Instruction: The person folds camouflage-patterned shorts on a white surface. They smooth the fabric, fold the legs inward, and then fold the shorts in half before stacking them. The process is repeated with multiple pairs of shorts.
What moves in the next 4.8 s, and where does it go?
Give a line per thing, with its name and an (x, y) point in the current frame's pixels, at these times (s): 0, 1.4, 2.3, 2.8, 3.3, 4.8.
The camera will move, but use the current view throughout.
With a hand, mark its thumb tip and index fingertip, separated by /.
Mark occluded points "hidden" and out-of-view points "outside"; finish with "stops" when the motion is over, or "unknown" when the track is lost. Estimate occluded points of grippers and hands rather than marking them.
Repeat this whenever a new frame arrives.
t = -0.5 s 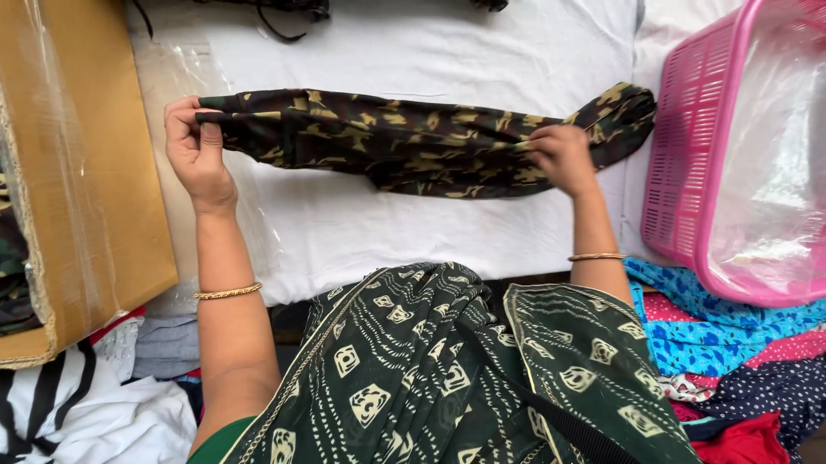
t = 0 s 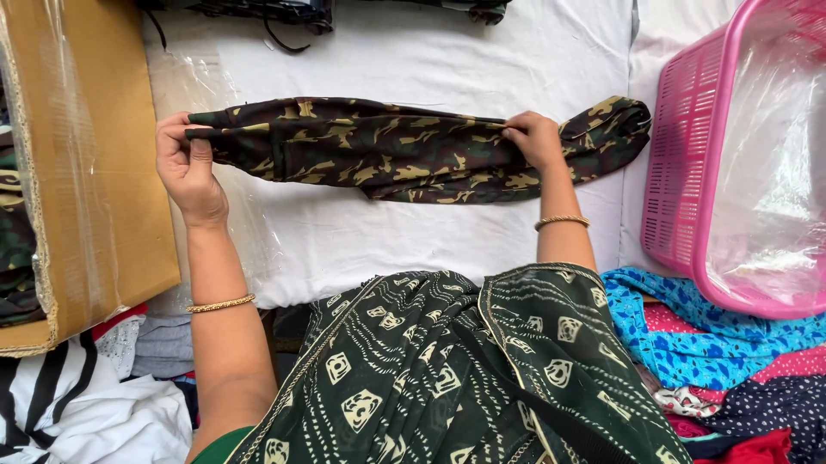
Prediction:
green camouflage pants: (413, 152) (401, 137) (434, 145) (455, 136) (464, 135) (451, 141)
left hand: (200, 130)/(200, 136) (254, 93)/(237, 76) (368, 133)/(354, 96) (505, 168)/(511, 129) (505, 169)/(512, 131) (429, 150)/(423, 131)
right hand: (508, 131)/(508, 123) (484, 92)/(491, 71) (617, 130)/(627, 112) (712, 118)/(729, 109) (714, 105)/(712, 111) (650, 133)/(656, 125)

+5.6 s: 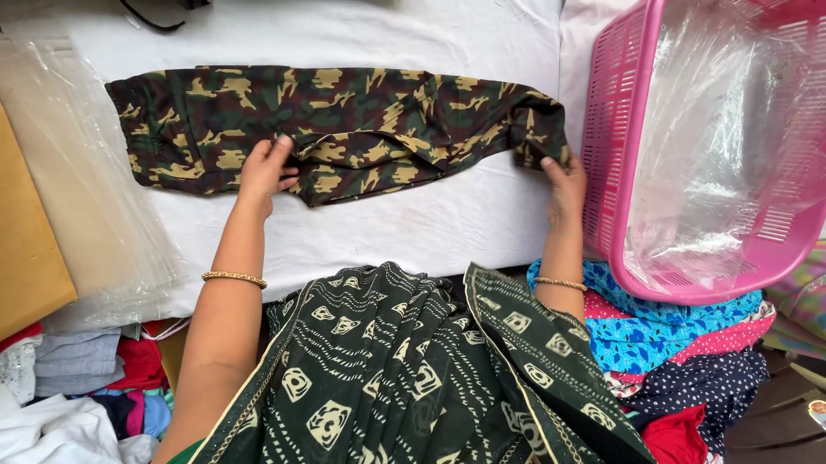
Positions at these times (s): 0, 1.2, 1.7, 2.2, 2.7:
green camouflage pants: (346, 131) (327, 128) (333, 133) (358, 129) (351, 129)
left hand: (280, 141)/(283, 140) (399, 169)/(411, 151) (441, 151)/(452, 144) (403, 150)/(405, 118) (472, 191)/(495, 166)
right hand: (548, 161)/(557, 147) (409, 185)/(421, 158) (466, 177)/(472, 154) (661, 110)/(678, 105) (627, 103)/(647, 99)

